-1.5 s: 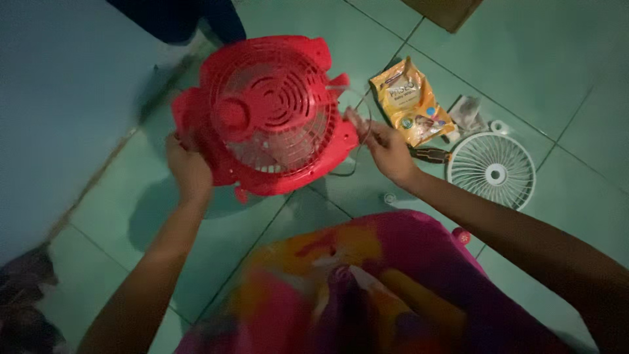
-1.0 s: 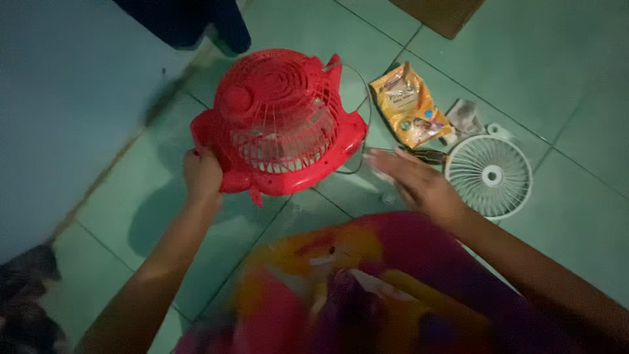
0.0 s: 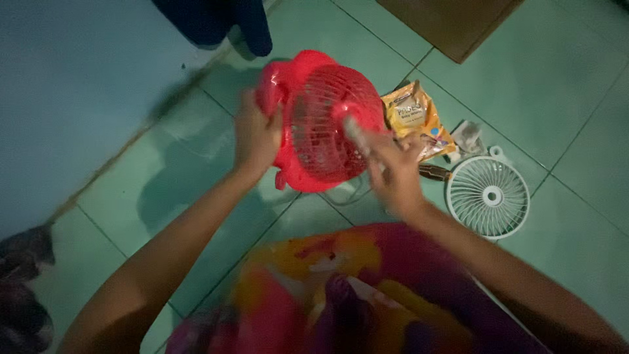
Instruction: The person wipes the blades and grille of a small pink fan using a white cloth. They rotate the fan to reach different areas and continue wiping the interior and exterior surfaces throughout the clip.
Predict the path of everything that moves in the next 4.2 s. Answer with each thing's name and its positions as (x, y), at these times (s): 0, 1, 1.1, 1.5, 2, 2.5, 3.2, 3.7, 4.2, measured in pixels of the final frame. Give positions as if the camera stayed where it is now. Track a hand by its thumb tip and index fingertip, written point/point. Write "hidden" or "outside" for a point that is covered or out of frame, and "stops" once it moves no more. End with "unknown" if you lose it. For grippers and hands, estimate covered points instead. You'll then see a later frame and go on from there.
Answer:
small pink fan: (319, 122) (350, 147) (352, 146) (354, 154) (348, 152) (363, 156) (364, 170) (361, 143) (368, 147)
white cleaning wipe: (355, 134) (400, 98) (395, 105) (379, 104) (372, 111) (395, 142) (421, 149) (461, 145) (410, 76)
left hand: (279, 107)/(266, 99) (370, 132)/(345, 122) (373, 129)/(345, 118) (365, 119)/(352, 139) (359, 115)/(359, 151) (375, 113)/(350, 128) (376, 163)/(400, 114) (380, 106)/(360, 77) (336, 105)/(353, 106)
right hand: (372, 158)/(362, 135) (410, 108)/(403, 101) (403, 115)/(398, 100) (378, 119)/(375, 104) (378, 123)/(367, 122) (396, 147)/(383, 152) (423, 164)/(416, 169) (463, 160)/(456, 156) (420, 95)/(418, 74)

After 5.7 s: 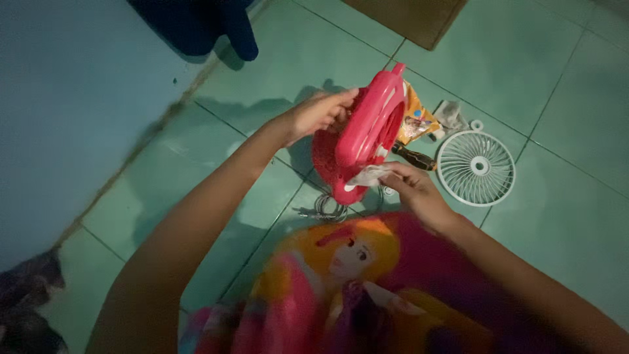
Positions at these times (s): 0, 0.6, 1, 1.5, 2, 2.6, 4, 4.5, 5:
small pink fan: (364, 136) (347, 124) (339, 84) (329, 97) (328, 97) (331, 102) stops
white cleaning wipe: (369, 176) (396, 174) (429, 168) (442, 169) (430, 173) (434, 173) (358, 207) (353, 225) (356, 226)
left hand: (355, 90)/(360, 110) (348, 90)/(339, 84) (341, 47)/(334, 43) (326, 62)/(313, 68) (314, 64)/(298, 55) (366, 113)/(376, 86) (344, 203)/(347, 198) (334, 219)/(346, 221) (349, 233)/(347, 223)
right hand: (385, 176)/(371, 172) (411, 173)/(404, 175) (445, 169)/(442, 173) (455, 174)/(449, 172) (438, 181)/(431, 177) (437, 176)/(433, 171) (374, 201)/(370, 199) (363, 221)/(371, 223) (363, 221)/(368, 217)

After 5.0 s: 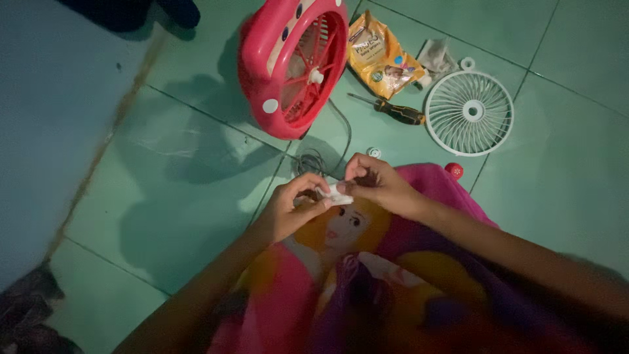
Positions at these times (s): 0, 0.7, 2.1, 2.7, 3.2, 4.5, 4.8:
small pink fan: (294, 61) (294, 61) (294, 61) (294, 61) (294, 61) (285, 50) (274, 54)
white cleaning wipe: (336, 195) (329, 192) (339, 179) (387, 145) (373, 117) (343, 107) (335, 105)
left hand: (328, 203)/(326, 193) (322, 199)/(317, 186) (328, 190)/(327, 184) (261, 144)/(256, 124) (278, 81)/(211, 25) (267, 42)/outside (240, 47)/outside
right hand: (343, 188)/(349, 183) (337, 195)/(336, 186) (347, 172)/(343, 171) (393, 144)/(391, 140) (376, 116)/(378, 113) (349, 118)/(341, 110) (338, 114)/(341, 105)

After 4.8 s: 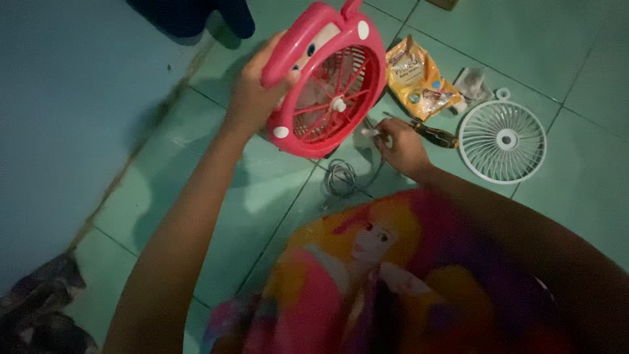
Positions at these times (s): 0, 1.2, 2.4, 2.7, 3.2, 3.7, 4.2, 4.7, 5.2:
small pink fan: (324, 84) (339, 85) (338, 84) (340, 83) (341, 83) (342, 78) stops
white cleaning wipe: (372, 133) (354, 126) (338, 138) (321, 147) (326, 121) (354, 75) (370, 57) (378, 59) (376, 60)
left hand: (296, 76)/(285, 33) (337, 65)/(326, 25) (335, 67)/(324, 28) (331, 70)/(336, 21) (339, 70)/(340, 23) (344, 62)/(343, 18) (337, 63)/(338, 19) (334, 60)/(334, 18) (337, 58)/(332, 16)
right hand: (374, 141)/(378, 133) (355, 131)/(357, 127) (337, 141)/(345, 137) (323, 146)/(324, 150) (329, 112)/(321, 114) (359, 69)/(356, 69) (376, 48)/(378, 52) (387, 60)/(387, 62) (386, 58)/(380, 60)

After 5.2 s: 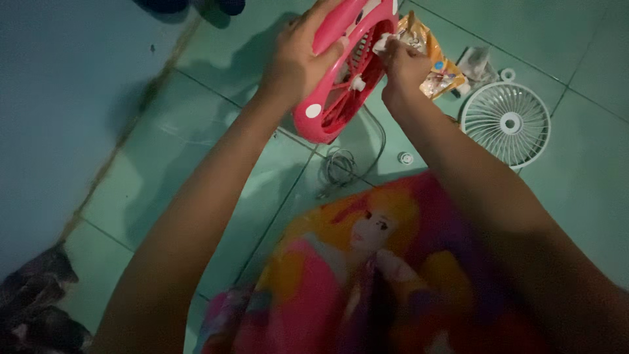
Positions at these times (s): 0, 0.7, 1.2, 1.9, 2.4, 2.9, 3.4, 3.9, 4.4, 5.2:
small pink fan: (344, 63) (341, 65) (333, 65) (330, 68) (329, 63) (329, 64) (332, 70) (332, 69) (332, 66) (341, 65)
white cleaning wipe: (382, 43) (385, 48) (379, 68) (339, 126) (338, 120) (347, 79) (362, 98) (340, 82) (364, 115) (346, 96)
left hand: (342, 43)/outside (343, 49)/outside (336, 51)/outside (335, 51)/(336, 1) (330, 49)/outside (331, 50)/outside (329, 57)/(328, 5) (333, 54)/(333, 5) (330, 54)/(329, 4) (339, 47)/outside
right hand: (393, 41)/(386, 43) (390, 44)/(392, 53) (384, 67)/(390, 73) (339, 128)/(346, 132) (344, 116)/(344, 118) (348, 71)/(358, 73) (369, 97)/(377, 94) (342, 84)/(354, 77) (364, 116)/(374, 110) (339, 97)/(353, 88)

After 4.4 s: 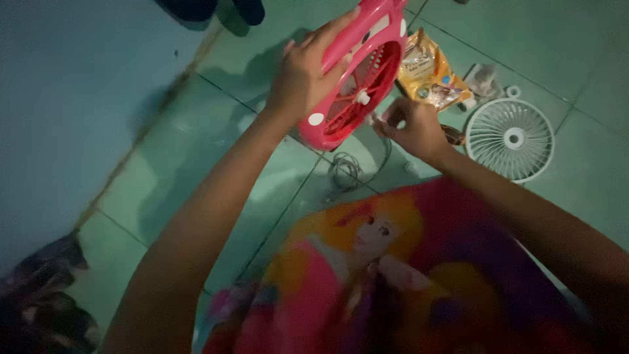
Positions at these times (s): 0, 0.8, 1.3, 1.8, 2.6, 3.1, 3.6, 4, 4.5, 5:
white cleaning wipe: (376, 122) (361, 102) (368, 114) (368, 114) (368, 113) (368, 99) (387, 107) (385, 104) (389, 95) (376, 83)
left hand: (350, 61)/(353, 14) (358, 55)/(360, 10) (355, 57)/(357, 13) (356, 58)/(359, 12) (348, 55)/(347, 12) (344, 56)/(338, 18) (344, 55)/(339, 18) (345, 55)/(342, 18) (340, 58)/(340, 17) (336, 61)/(337, 15)
right hand: (376, 123)/(387, 117) (353, 103)/(368, 95) (369, 120)/(377, 113) (364, 121)/(366, 99) (372, 116)/(383, 116) (366, 101)/(370, 104) (395, 107)/(397, 106) (375, 101)/(379, 93) (394, 95)/(401, 95) (376, 98)/(375, 86)

